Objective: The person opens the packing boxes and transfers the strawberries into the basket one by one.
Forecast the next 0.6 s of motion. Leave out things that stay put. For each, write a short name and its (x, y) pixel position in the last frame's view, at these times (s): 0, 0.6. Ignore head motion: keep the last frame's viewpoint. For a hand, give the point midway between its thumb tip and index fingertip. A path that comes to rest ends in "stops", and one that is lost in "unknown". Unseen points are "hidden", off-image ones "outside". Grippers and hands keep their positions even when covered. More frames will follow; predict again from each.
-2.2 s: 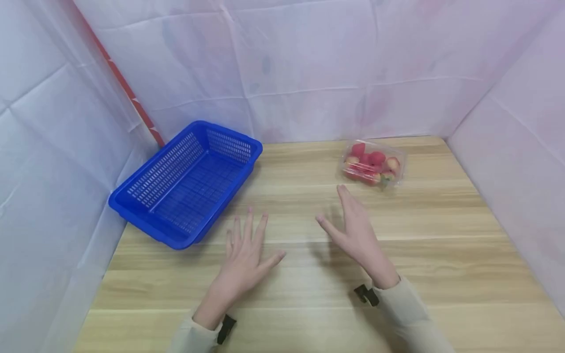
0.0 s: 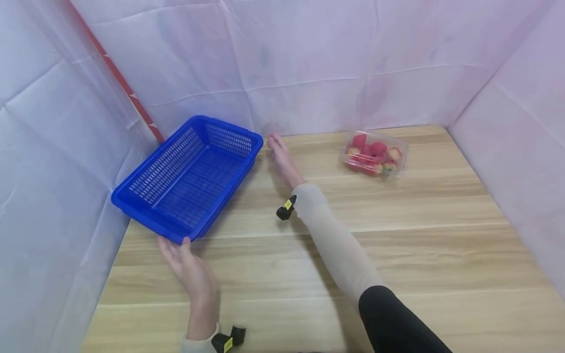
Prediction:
right hand: (278, 134) (263, 137)

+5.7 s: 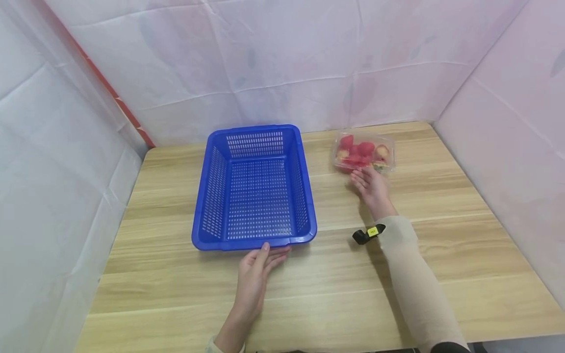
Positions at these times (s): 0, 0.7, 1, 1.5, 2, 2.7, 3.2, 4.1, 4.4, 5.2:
clear plastic strawberry box: (364, 153) (365, 172) (366, 180) stops
left hand: (281, 252) (281, 249) (281, 250) (307, 264) (365, 270) (350, 210) (354, 205) stops
right hand: (373, 166) (378, 189) (381, 198) (381, 206) (392, 195) (354, 200) stops

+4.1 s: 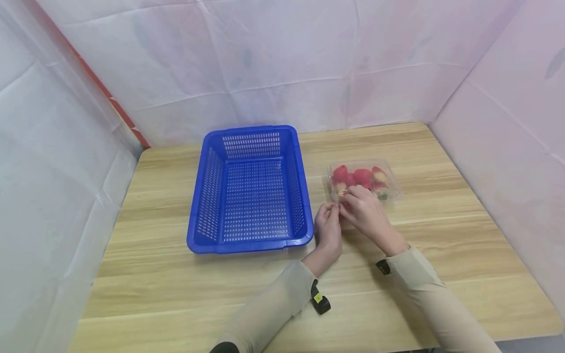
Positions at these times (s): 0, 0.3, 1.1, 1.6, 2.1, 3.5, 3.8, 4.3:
right hand: (351, 204) (352, 204) (351, 203) (351, 202) (355, 197) (358, 163) (355, 139) (341, 118)

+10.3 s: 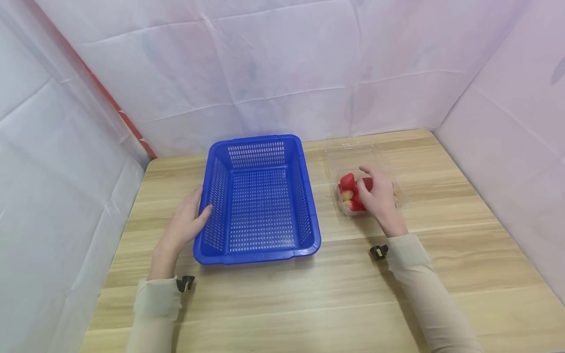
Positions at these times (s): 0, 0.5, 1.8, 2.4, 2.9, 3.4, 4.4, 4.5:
red strawberry: (348, 180) (348, 180) (342, 175) (343, 176) (343, 175) (343, 176) (320, 144) (310, 139)
left hand: (212, 195) (211, 195) (210, 182) (209, 192) (209, 187) stops
right hand: (372, 174) (359, 175) (354, 174) (355, 175) (355, 175) (355, 176) (329, 143) (317, 139)

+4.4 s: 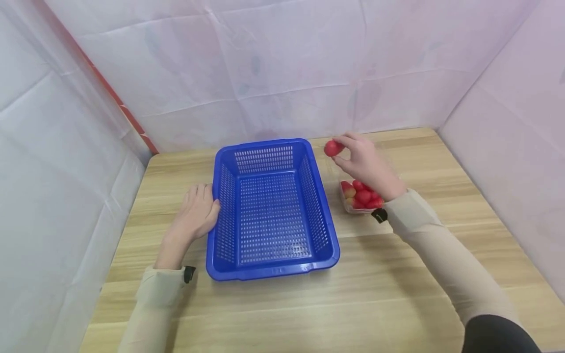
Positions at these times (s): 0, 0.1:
red strawberry: (333, 148) (322, 144)
right hand: (344, 148) (332, 144)

